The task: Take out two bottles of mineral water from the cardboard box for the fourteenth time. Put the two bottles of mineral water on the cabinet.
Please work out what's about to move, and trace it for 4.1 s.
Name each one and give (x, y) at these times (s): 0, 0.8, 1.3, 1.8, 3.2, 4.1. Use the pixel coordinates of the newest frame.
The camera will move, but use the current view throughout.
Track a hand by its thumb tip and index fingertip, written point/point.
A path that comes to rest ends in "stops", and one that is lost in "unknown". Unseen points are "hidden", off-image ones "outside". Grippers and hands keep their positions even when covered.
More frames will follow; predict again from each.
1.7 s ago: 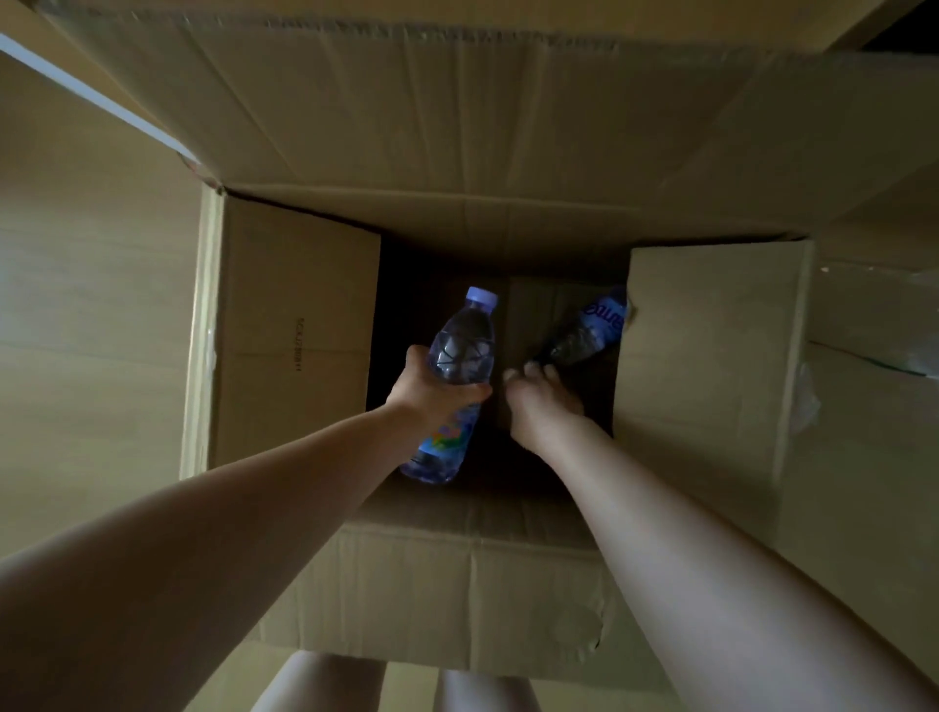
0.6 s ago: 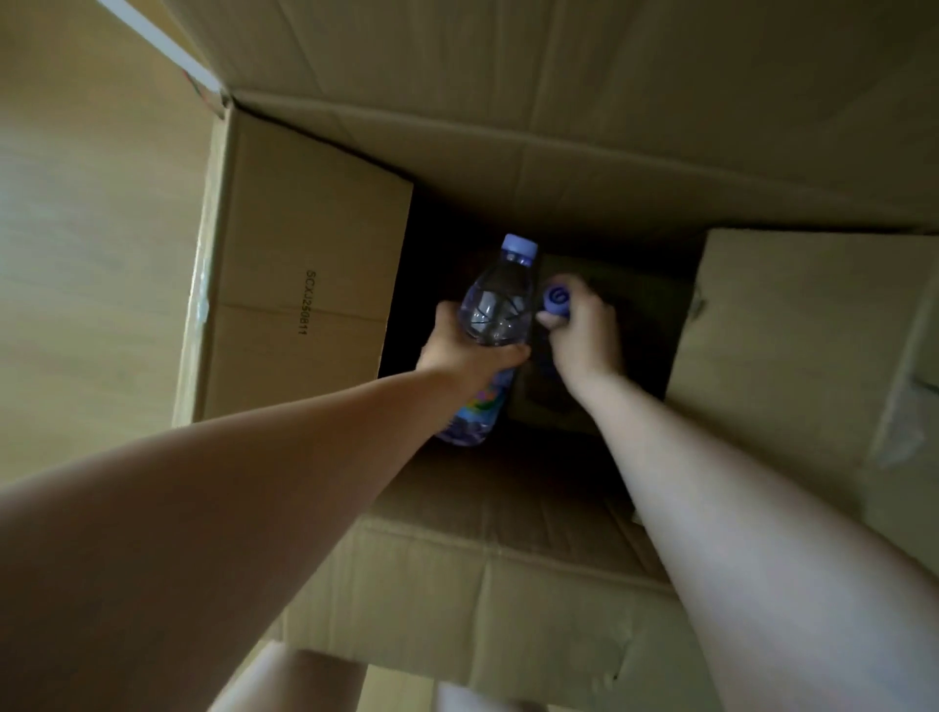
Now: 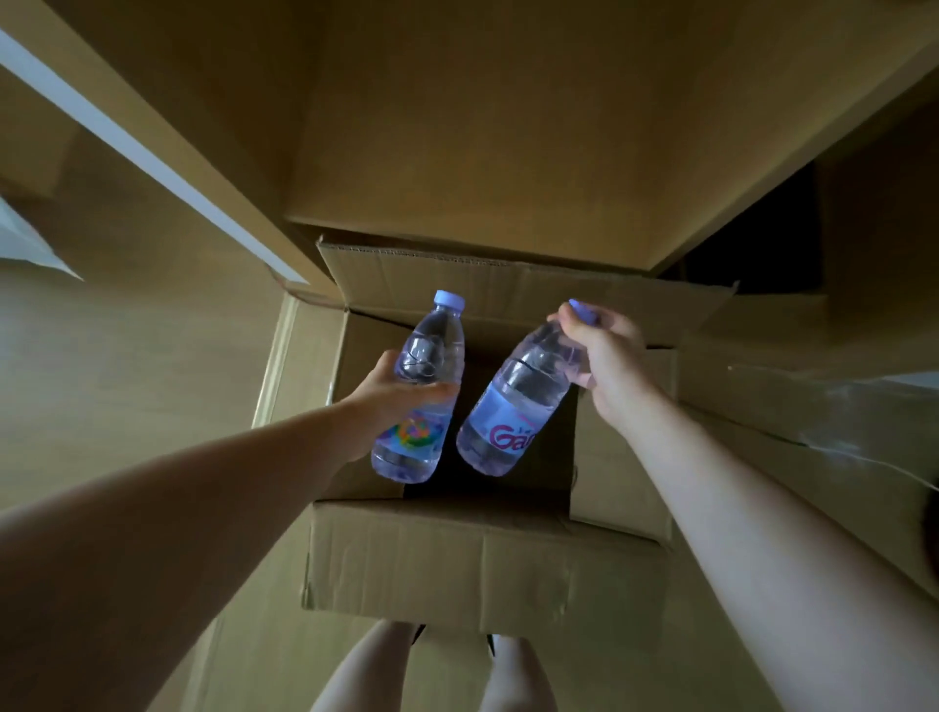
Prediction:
clear water bottle with blue cap: (522, 393) (391, 605) hidden hidden hidden hidden
right hand: (553, 313)/(560, 312) (197, 344)/(245, 422) unknown

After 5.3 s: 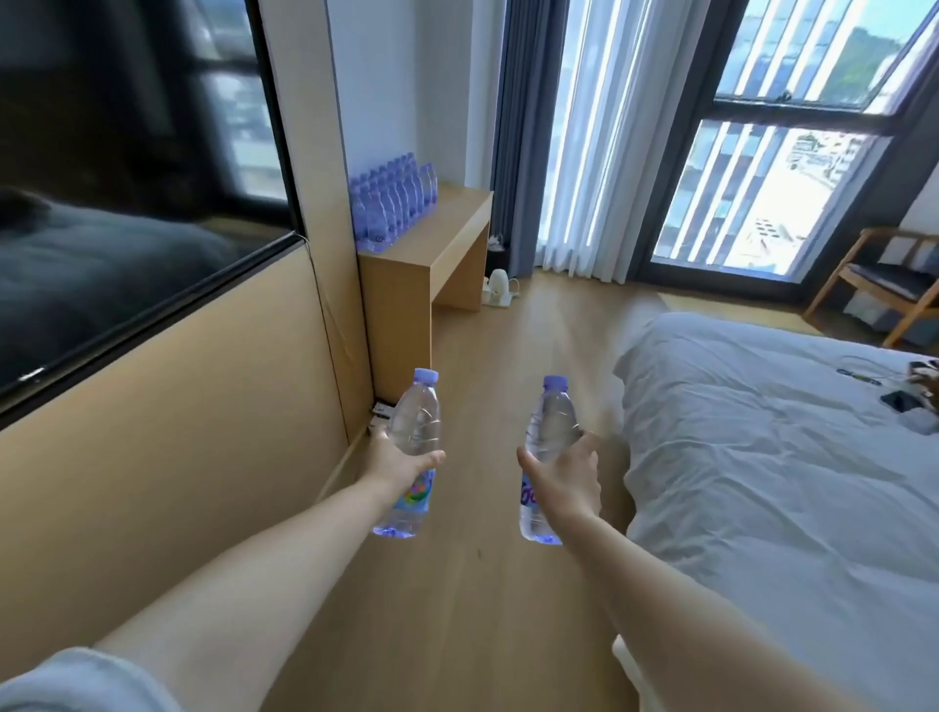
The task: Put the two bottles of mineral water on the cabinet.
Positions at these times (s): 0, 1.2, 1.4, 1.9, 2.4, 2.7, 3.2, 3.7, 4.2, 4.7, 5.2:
clear water bottle with blue cap: (409, 455) (476, 211) (474, 203) (461, 181) (457, 181) (451, 179) (438, 178) (430, 182) (437, 172) (433, 172) (428, 173)
clear water bottle with blue cap: (549, 461) (530, 208) (518, 202) (490, 174) (480, 176) (470, 173) (448, 173) (438, 173) stops
left hand: (445, 452)/(404, 431) (490, 204)/(470, 209) (485, 197)/(467, 200) (471, 174)/(453, 180) (463, 175)/(449, 179) (458, 175)/(444, 179) (445, 177)/(433, 176) (437, 180)/(422, 181) (434, 170)/(429, 164) (429, 167)/(423, 166) (424, 168)/(417, 166)
right hand: (525, 445)/(571, 433) (521, 201)/(532, 204) (509, 196)/(521, 195) (482, 170)/(493, 170) (473, 170)/(480, 173) (466, 169)/(467, 172) (449, 174)/(444, 171) (440, 174)/(433, 172) (439, 176)/(428, 174) stops

